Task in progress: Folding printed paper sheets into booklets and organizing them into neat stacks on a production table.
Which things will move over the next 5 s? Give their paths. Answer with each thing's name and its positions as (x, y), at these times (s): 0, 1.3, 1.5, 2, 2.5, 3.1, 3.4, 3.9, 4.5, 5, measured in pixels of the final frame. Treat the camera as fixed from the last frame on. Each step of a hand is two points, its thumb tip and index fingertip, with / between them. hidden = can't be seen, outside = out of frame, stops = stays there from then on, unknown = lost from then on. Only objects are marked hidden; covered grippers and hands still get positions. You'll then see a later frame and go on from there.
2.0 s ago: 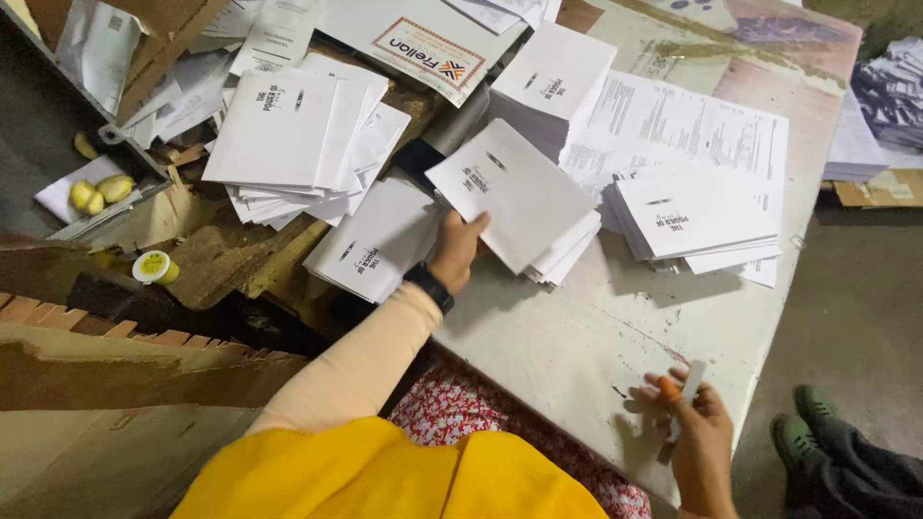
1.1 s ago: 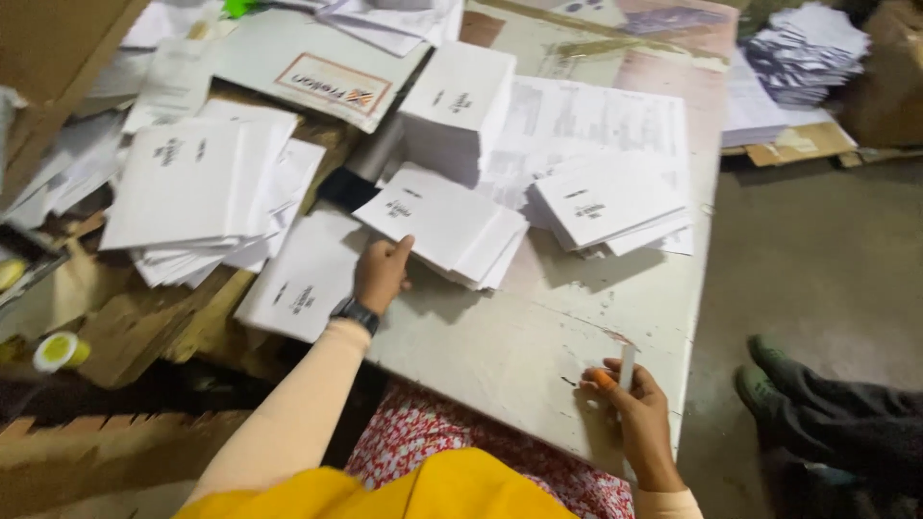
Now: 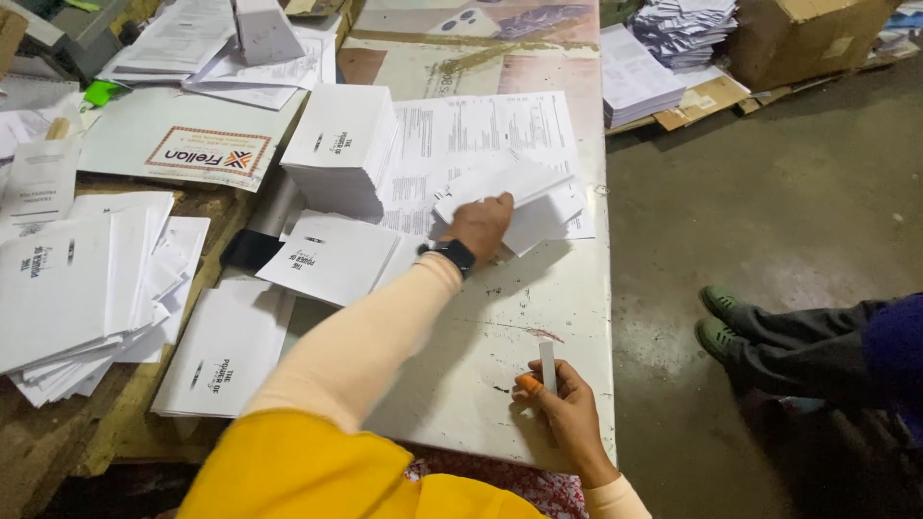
flat metal folding strip: (548, 369) (548, 384) (551, 385) (556, 383) (559, 385) (556, 381) (536, 387) (569, 391) (628, 376) (636, 383)
folded sheet with title page: (498, 192) (472, 374) (473, 375) (479, 370) (477, 370) (470, 372) (459, 383) (495, 383) (551, 364) (562, 364)
folded sheet with umbrella illustration: hidden hidden hidden hidden (429, 359) (427, 364) (416, 370) (428, 389) (401, 390) (401, 390)
bunch of folded printed sheets: hidden (433, 389) (434, 386) (436, 361) (423, 372) (420, 373) (411, 372) (393, 361) (352, 392) (352, 392)
left hand: (489, 224)/(500, 213) (429, 397)/(434, 375) (429, 398)/(434, 375) (426, 395)/(432, 376) (429, 397)/(430, 376) (426, 396)/(427, 378) (420, 403)/(419, 378) (396, 406)/(393, 380) (424, 413)/(423, 366) (552, 432)/(541, 403)
right hand: (523, 380)/(528, 370) (511, 396)/(526, 380) (512, 396)/(528, 380) (516, 395)/(533, 385) (519, 388)/(537, 384) (520, 390)/(532, 384) (502, 398)/(514, 389) (537, 402)/(547, 400) (587, 380)/(603, 374) (594, 384)/(609, 380)

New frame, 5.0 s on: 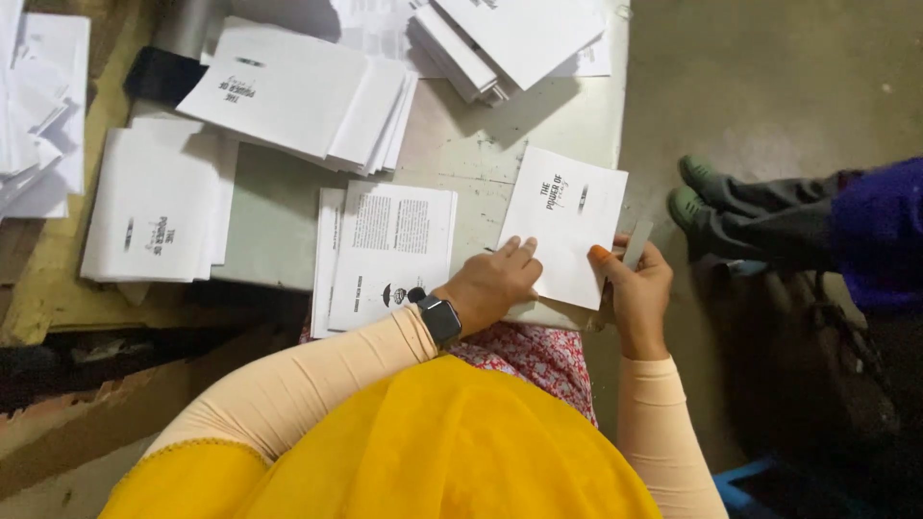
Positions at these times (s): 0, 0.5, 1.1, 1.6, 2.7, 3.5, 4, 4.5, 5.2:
flat metal folding strip: (636, 247) (610, 249) (574, 252) (550, 271) (624, 220) (626, 237) (625, 238) (625, 240) (555, 266)
folded sheet with title page: (562, 226) (552, 212) (493, 196) (488, 196) (570, 227) (575, 227) (575, 227) (574, 228) (563, 223)
left hand: (542, 296)/(533, 268) (489, 257)/(486, 253) (437, 234)/(419, 233) (441, 235)/(420, 238) (511, 300)/(535, 281) (515, 314)/(545, 284) (514, 318)/(546, 289) (515, 319)/(545, 289) (517, 307)/(543, 285)
right hand: (591, 248)/(606, 243) (527, 263)/(516, 253) (488, 246)/(478, 217) (475, 264)/(458, 251) (583, 240)/(612, 219) (577, 257)/(616, 219) (576, 256)/(611, 220) (578, 257)/(610, 223) (557, 271)/(559, 245)

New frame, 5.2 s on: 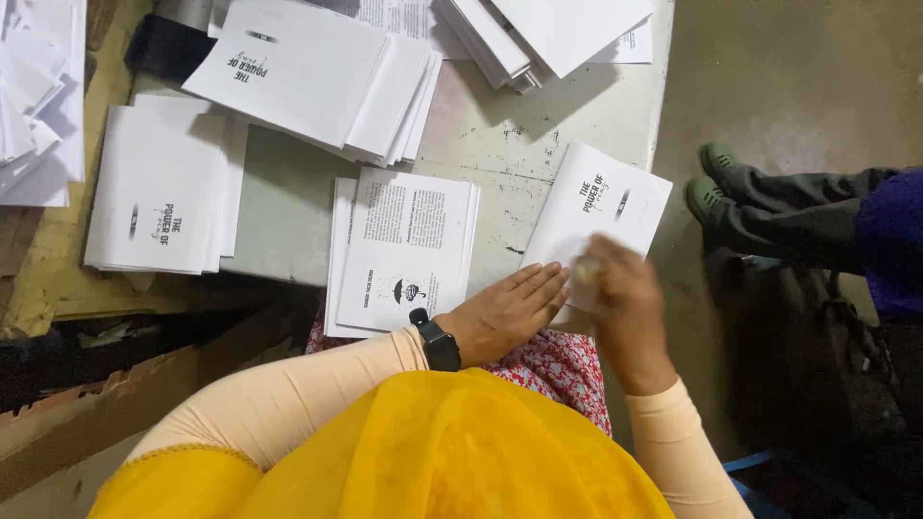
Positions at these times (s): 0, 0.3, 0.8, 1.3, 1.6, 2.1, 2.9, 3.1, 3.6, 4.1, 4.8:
flat metal folding strip: (584, 272) (547, 290) (556, 205) (541, 260) (525, 297) (538, 253) (556, 193) (578, 143) (552, 222) (554, 306) (467, 286)
folded sheet with title page: (596, 228) (601, 228) (599, 233) (597, 222) (598, 232) (593, 236) (594, 235) (589, 239) (597, 233) (595, 232) (637, 217)
left hand: (541, 313)/(571, 293) (541, 321)/(562, 309) (553, 319)/(561, 301) (547, 330)/(546, 329) (541, 333)/(539, 341) (536, 329)/(544, 312) (542, 313)/(549, 296) (541, 316)/(556, 293) (539, 217)/(551, 206) (542, 221)/(555, 201) (343, 289)/(341, 255)
right hand: (586, 278)/(590, 250) (557, 288)/(532, 251) (570, 193)/(552, 170) (537, 262)/(518, 243) (529, 308)/(504, 297) (563, 244)/(568, 232) (567, 197)/(573, 195) (577, 149)/(595, 148) (550, 225)/(551, 222) (511, 311)/(503, 302) (450, 306)/(455, 284)

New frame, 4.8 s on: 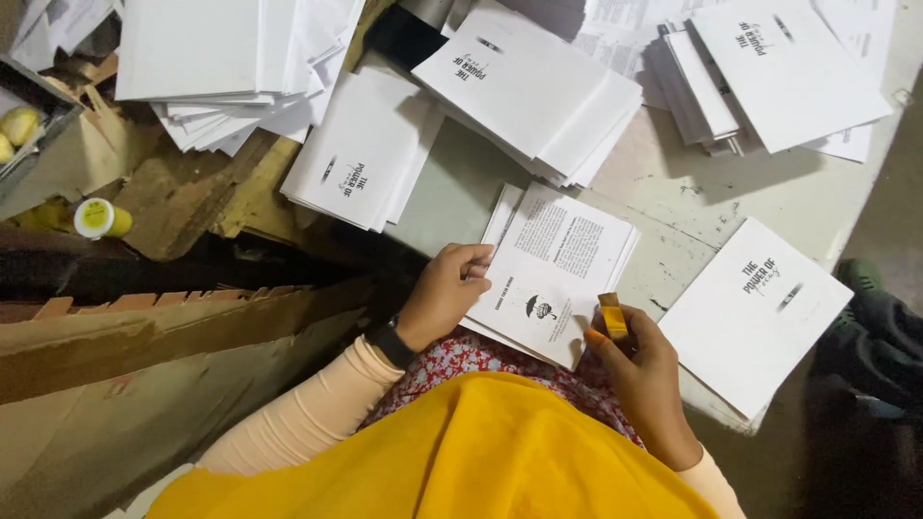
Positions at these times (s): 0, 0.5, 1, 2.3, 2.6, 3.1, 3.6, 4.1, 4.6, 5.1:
flat metal folding strip: (613, 319) (610, 320) (751, 338) (800, 375) (798, 378) (799, 351) (798, 360) (792, 359) stops
folded sheet with umbrella illustration: (551, 274) (556, 277) (665, 293) (732, 292) (731, 296) (734, 298) (733, 299) (732, 299) (723, 297) (724, 298)
left hand: (485, 281)/(492, 249) (507, 288)/(502, 262) (593, 297)/(601, 242) (672, 339)/(683, 328) (666, 337)/(687, 325) (656, 363)/(702, 348) (658, 368)/(705, 342) (656, 348)/(703, 342) (649, 384)/(699, 352) (640, 379)/(698, 335)
right hand: (592, 332)/(598, 313) (592, 337)/(599, 314) (709, 351)/(727, 353) (772, 337)/(803, 344) (746, 338)/(762, 351) (746, 352)/(802, 340) (747, 355)/(780, 347) (741, 350)/(767, 348) stops

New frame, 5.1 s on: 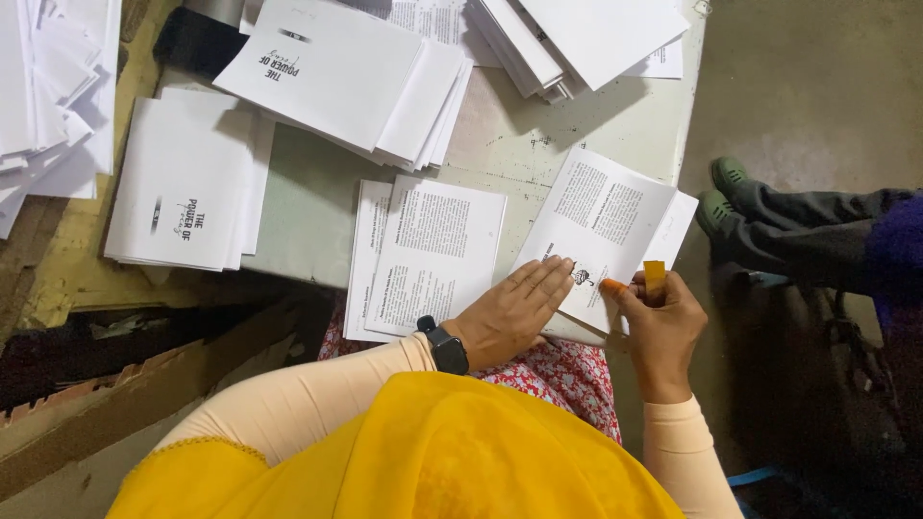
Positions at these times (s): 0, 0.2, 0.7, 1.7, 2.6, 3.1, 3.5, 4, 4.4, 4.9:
flat metal folding strip: (655, 283) (656, 283) (653, 284) (653, 283) (534, 243) (564, 152) (530, 235) (496, 284) (580, 249) (536, 241)
folded sheet with umbrella illustration: (594, 238) (599, 240) (596, 240) (599, 237) (595, 229) (586, 241) (578, 240) (566, 250) (574, 253) (581, 239)
left hand: (541, 336)/(574, 282) (536, 345)/(550, 255) (534, 344)/(568, 275) (537, 332)/(589, 303) (539, 323)/(555, 298) (544, 325)/(577, 302) (548, 333)/(557, 329) (533, 340)/(533, 339) (543, 333)/(561, 309) (541, 325)/(548, 308)
right hand: (614, 282)/(634, 279) (613, 284)/(635, 283) (612, 283)/(632, 283) (610, 282)/(633, 284) (547, 247)/(528, 230) (572, 170)/(560, 158) (534, 242)/(530, 249) (495, 295)/(493, 311) (581, 247)/(580, 241) (542, 242)/(546, 240)

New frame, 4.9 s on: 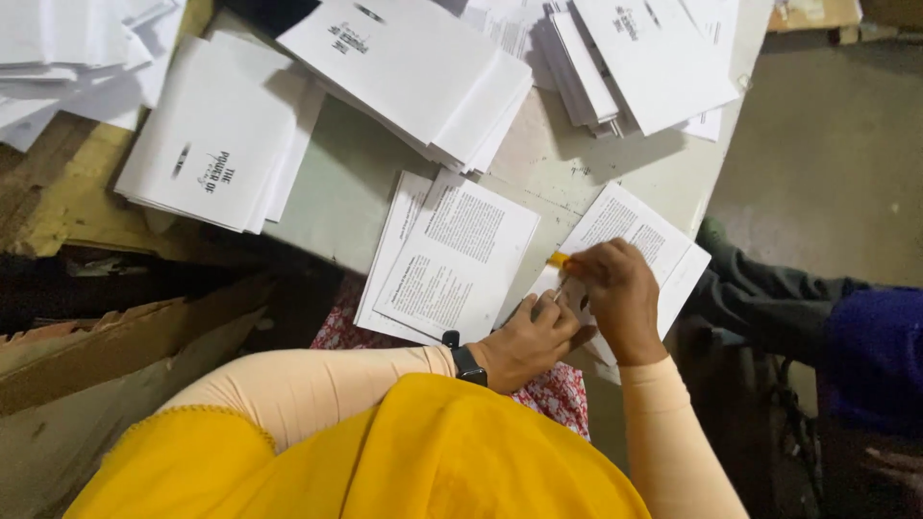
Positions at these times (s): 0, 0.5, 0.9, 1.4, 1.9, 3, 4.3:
flat metal folding strip: (564, 262) (620, 181) (577, 253) (562, 310) (723, 317) hidden (508, 296)
folded sheet with title page: (684, 281) (684, 281) (684, 281) (684, 281) (684, 281) (644, 283) (658, 270)
left hand: (554, 345)/(564, 329) (556, 346)/(590, 323) (550, 271)/(566, 262) (564, 241)/(578, 233) (555, 285)/(580, 248) (567, 310)/(592, 258) (378, 281)/(382, 242)
right hand: (570, 264)/(573, 263) (623, 185)/(632, 187) (580, 257)/(577, 256) (540, 309)/(538, 313) (698, 301)/(698, 313) (693, 304)/(712, 323) (482, 309)/(496, 280)

